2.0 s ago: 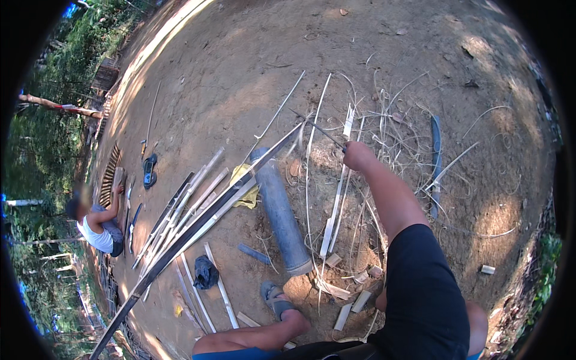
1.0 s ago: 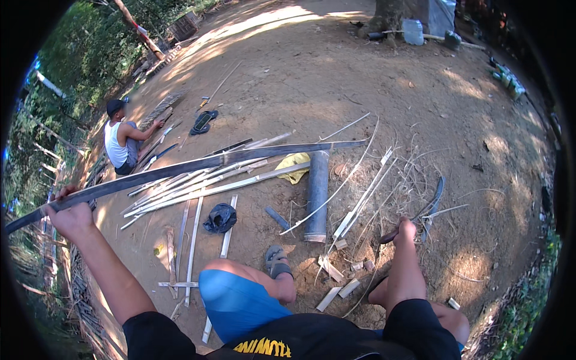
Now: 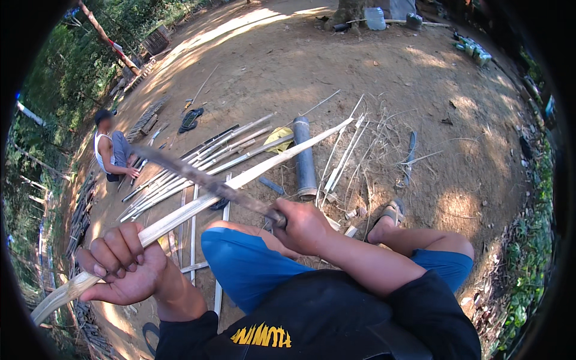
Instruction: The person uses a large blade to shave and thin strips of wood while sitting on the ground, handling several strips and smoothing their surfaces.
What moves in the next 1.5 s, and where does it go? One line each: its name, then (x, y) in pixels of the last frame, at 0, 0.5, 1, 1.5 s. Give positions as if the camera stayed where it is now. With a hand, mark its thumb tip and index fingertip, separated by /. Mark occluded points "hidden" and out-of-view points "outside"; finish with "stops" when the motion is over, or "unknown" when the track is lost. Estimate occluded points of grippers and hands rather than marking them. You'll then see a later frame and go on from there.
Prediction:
long bamboo strip: (212, 198) (235, 204) (238, 193) (241, 171)
machete: (212, 184) (289, 156) (276, 166) (303, 140)
left hand: (83, 303)/(103, 272) (108, 323)/(124, 294) (96, 307)/(113, 283) (73, 279)/(95, 251)
right hand: (275, 222)/(278, 213) (316, 204)/(319, 198) (307, 209)/(310, 200) (325, 188)/(328, 182)

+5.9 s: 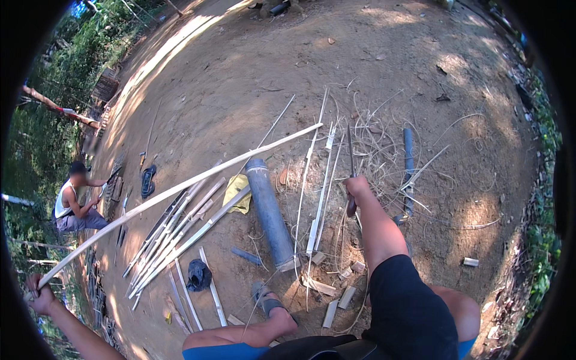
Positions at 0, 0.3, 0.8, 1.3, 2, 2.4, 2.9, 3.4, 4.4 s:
long bamboo strip: (171, 192) (103, 280) outside outside outside outside (196, 304) (195, 253) outside
machete: (351, 164) (349, 204) (257, 249) (176, 348) (200, 317) (205, 295) (268, 206) (292, 165) (201, 319)
right hand: (340, 183)/(343, 187) (334, 222)/(336, 226) (295, 305)/(301, 292) outside (269, 341)/(269, 329) (274, 317)/(273, 305) (302, 244)/(302, 235) (316, 201)/(317, 195) (267, 354)/(268, 344)

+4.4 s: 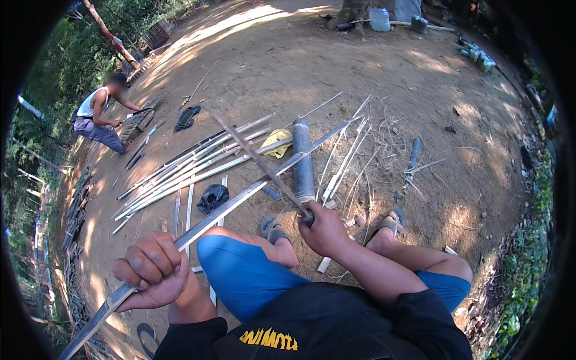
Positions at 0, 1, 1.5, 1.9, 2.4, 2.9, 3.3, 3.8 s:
long bamboo strip: (220, 212) (224, 241) (228, 230) (209, 188) (211, 175) (208, 164) (215, 162) (226, 161)
machete: (263, 166) (265, 184) (323, 153) (220, 170) (232, 162) (240, 156) (277, 136) (291, 133)
left hand: (117, 314)/(141, 281) (142, 329)/(165, 300) (130, 322)/(154, 293) (46, 295)/(63, 269) (32, 272)/(50, 249) (26, 253)/(42, 229) (20, 235)/(37, 218) (21, 203)/(35, 193)
right hand: (301, 221)/(306, 211) (308, 227)/(312, 221) (336, 195)/(340, 191) (276, 222)/(278, 208) (295, 202)/(291, 192) (303, 186)/(300, 178) (321, 168)/(316, 164) (333, 158)/(328, 155)

